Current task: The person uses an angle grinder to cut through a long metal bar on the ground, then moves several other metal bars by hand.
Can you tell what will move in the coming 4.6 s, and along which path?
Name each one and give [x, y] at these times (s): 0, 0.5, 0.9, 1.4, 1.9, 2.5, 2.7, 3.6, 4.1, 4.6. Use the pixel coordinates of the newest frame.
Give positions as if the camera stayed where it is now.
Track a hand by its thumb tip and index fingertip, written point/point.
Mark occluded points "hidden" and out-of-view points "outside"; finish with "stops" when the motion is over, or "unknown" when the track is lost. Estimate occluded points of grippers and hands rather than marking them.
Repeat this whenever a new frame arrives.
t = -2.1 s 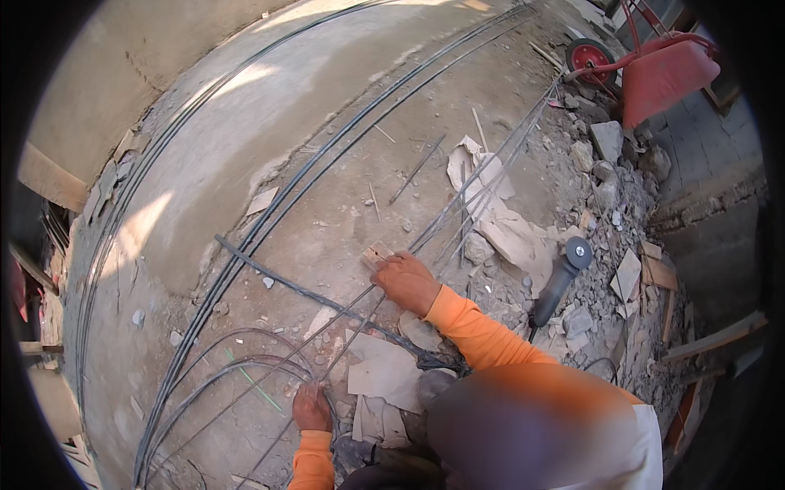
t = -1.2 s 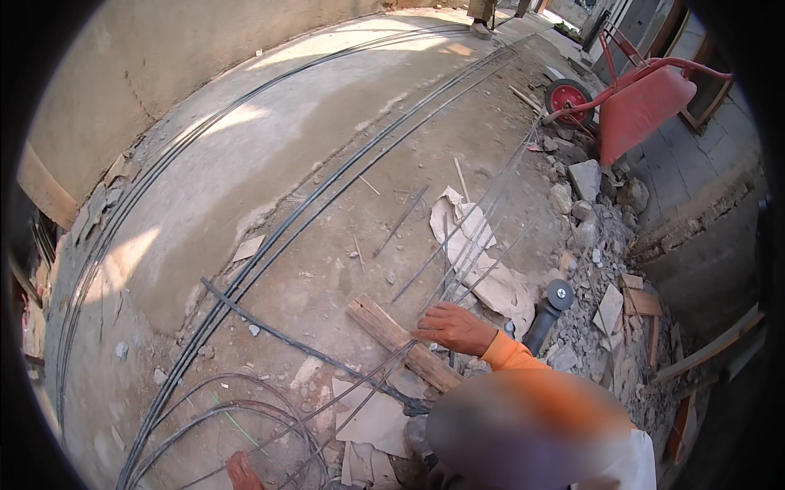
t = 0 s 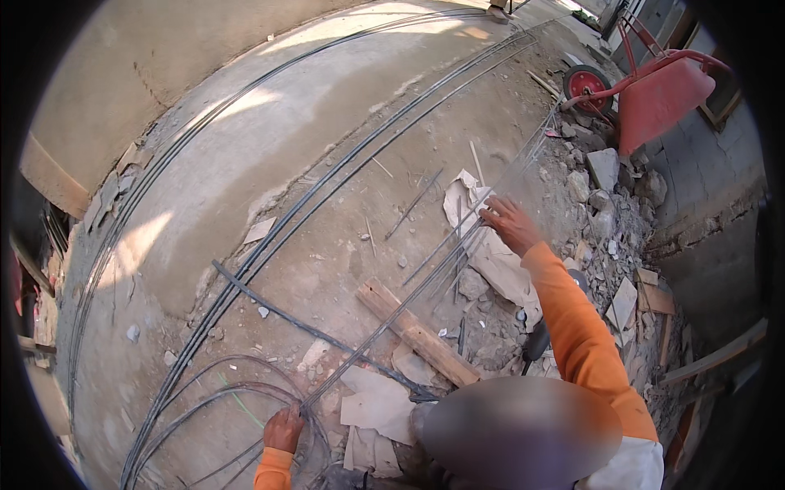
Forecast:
bundle of thin steel rods: [392, 318] [384, 322] [388, 338] [382, 339] [385, 343] [378, 341] [382, 328] [374, 360] [360, 352] [368, 312]
left hand: [301, 420]/[297, 408] [297, 406]/[295, 401] [302, 425]/[303, 409] [301, 431]/[301, 412] [304, 454]/[270, 427] [245, 477]/[233, 471] [249, 474]/[241, 474] [316, 441]/[303, 447] [296, 416]/[291, 424] [291, 414]/[279, 416]
right hand: [488, 226]/[483, 212] [413, 319]/[411, 297] [403, 326]/[408, 332] [400, 305]/[393, 311] [414, 299]/[399, 310] [410, 290]/[395, 303] [413, 277]/[399, 293] [480, 184]/[473, 190] [463, 207]/[466, 212] [440, 227]/[445, 227]

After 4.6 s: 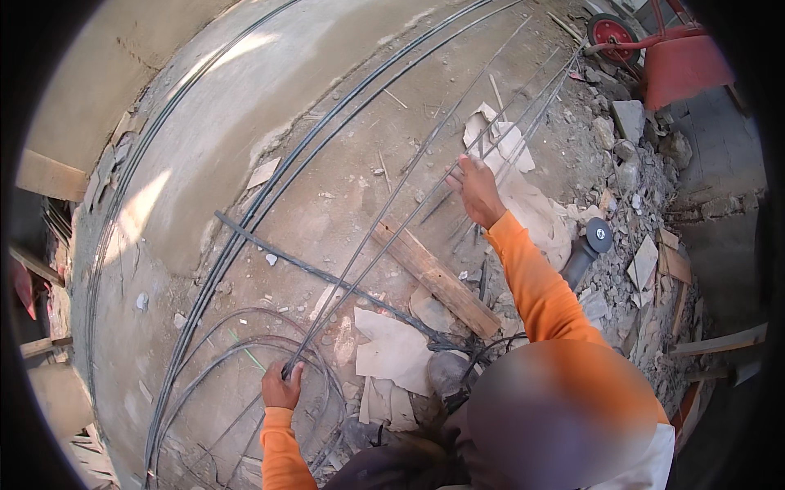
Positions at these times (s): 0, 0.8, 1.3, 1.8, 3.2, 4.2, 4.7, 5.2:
bundle of thin steel rods: [383, 251] [408, 281] [428, 282] [429, 294] [423, 295] [425, 269] [414, 273] [423, 277]
single thin steel rod: [368, 235] [370, 277] [365, 268] [345, 237] stops
left hand: [304, 367]/[292, 369] [285, 364]/[288, 366] [268, 367]/[267, 371] [277, 342]/[271, 337] [355, 390]/[355, 387] [346, 383]/[339, 384] [283, 431]/[278, 424] [285, 437]/[282, 427]
right hand: [460, 159]/[465, 159] [470, 183]/[473, 179] [498, 189]/[490, 189] [498, 192]/[496, 195] [504, 158]/[516, 163] [450, 254]/[444, 249] [447, 229]/[439, 232] [453, 241]/[452, 239]

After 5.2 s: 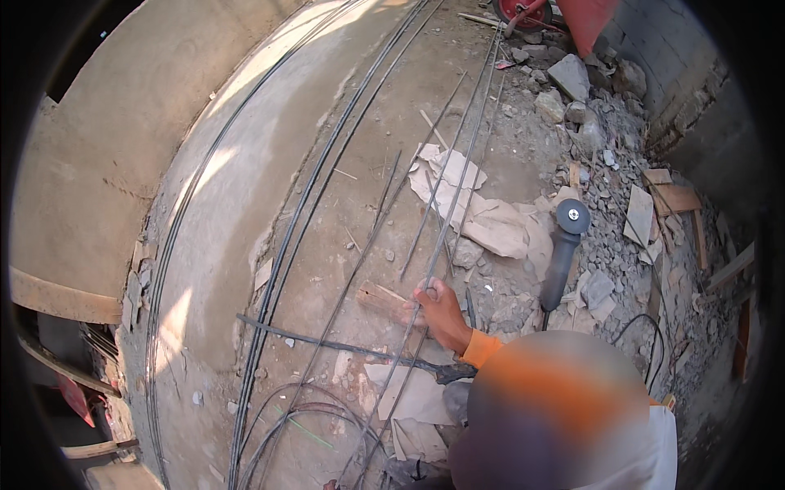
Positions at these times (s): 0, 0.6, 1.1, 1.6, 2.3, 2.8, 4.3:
bundle of thin steel rods: [415, 325] [423, 335] [424, 335] [424, 337] [419, 334] [416, 336] [419, 346]
left hand: [340, 486]/[336, 479] [340, 486]/[344, 482] [349, 489]/[353, 486] outside/[352, 487] [351, 478]/[347, 473] [349, 477]/[345, 473] [330, 434]/[325, 434]
right hand: [418, 290]/[421, 287] [433, 309]/[442, 302] [436, 316]/[446, 303] [432, 319]/[443, 304] [428, 319]/[438, 305] [426, 319]/[432, 305] [426, 309]/[436, 289]

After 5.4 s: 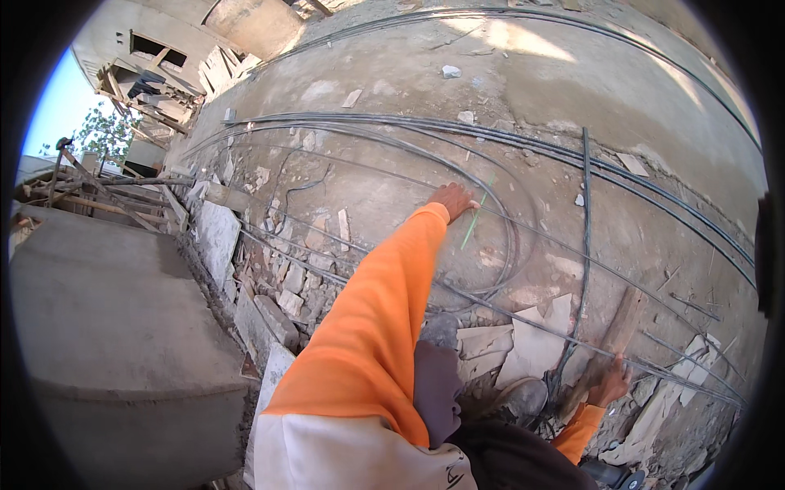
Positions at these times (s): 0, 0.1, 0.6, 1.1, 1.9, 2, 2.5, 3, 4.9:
bundle of thin steel rods: [570, 339] [575, 339] [560, 336] [563, 330] [592, 335] [593, 338] [601, 351] [599, 343] [589, 343]
single thin steel rod: [540, 233] [545, 237] [533, 295] [533, 301] [591, 329] [591, 330] [610, 273] [604, 219] [604, 219]
left hand: [482, 205]/[471, 196] [480, 210]/[467, 204] [456, 266]/[441, 260] [457, 261]/[441, 252] [447, 276]/[437, 263] [447, 267]/[439, 257] [457, 194]/[451, 185] [505, 301]/[512, 290] [509, 316]/[508, 311]
right hand: [623, 357]/[631, 362] [625, 357]/[633, 362] [624, 360]/[629, 359] [624, 360]/[630, 364] [611, 344]/[617, 349] [612, 346]/[618, 351] [616, 356]/[623, 354] [615, 354]/[619, 362] [640, 366]/[631, 361]

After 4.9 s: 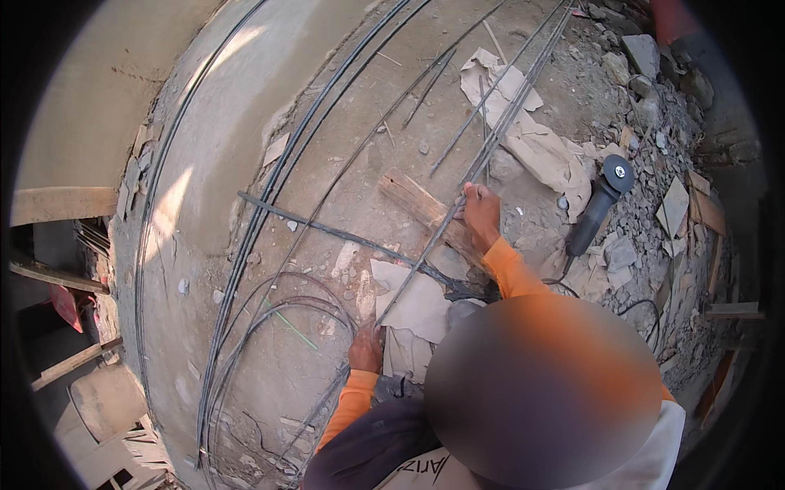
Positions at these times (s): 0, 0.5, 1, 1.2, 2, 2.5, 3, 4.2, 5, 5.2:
bundle of thin steel rods: [429, 249] [421, 263] [425, 240] [425, 241] [429, 237] [431, 235] stops
left hand: [382, 329]/[378, 327] [376, 332]/[368, 336] [363, 341]/[362, 337] [364, 336]/[365, 335] [369, 325]/[372, 321] stops
right hand: [472, 185]/[466, 194] [466, 197]/[471, 211] [447, 206]/[455, 213] [449, 201]/[457, 208] [457, 193]/[462, 199] [456, 193]/[476, 181] [458, 186]/[464, 181] [462, 184]/[464, 180] stops

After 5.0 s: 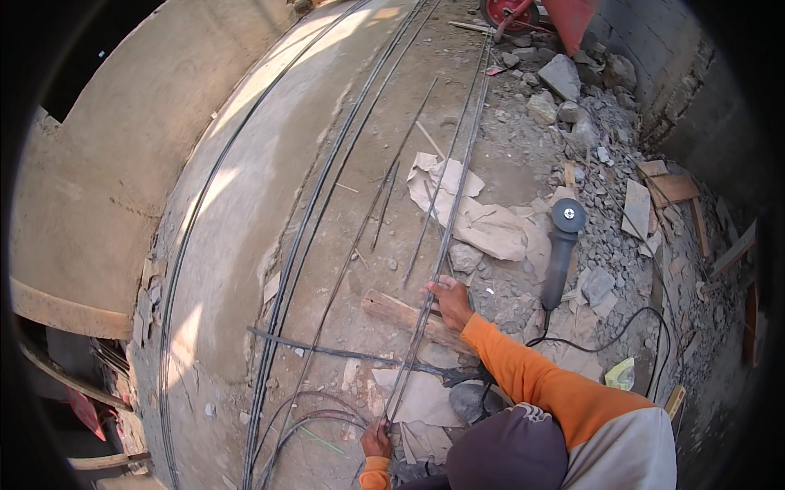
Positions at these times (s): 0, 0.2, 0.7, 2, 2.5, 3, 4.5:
bundle of thin steel rods: [418, 331] [419, 331] [421, 331] [400, 331] [411, 346] [419, 338] [424, 308]
left hand: [383, 424]/[384, 420] [384, 424]/[386, 420] [386, 423]/[388, 418] [390, 362]/[393, 369] [421, 311]/[419, 305] [409, 371]/[396, 371] [415, 320]/[417, 319]
right hand: [431, 284]/[431, 281] [431, 284]/[432, 281] [433, 284]/[434, 280] [419, 240]/[417, 241] [434, 236]/[428, 232] [442, 189]/[438, 180] [444, 194]/[444, 189]

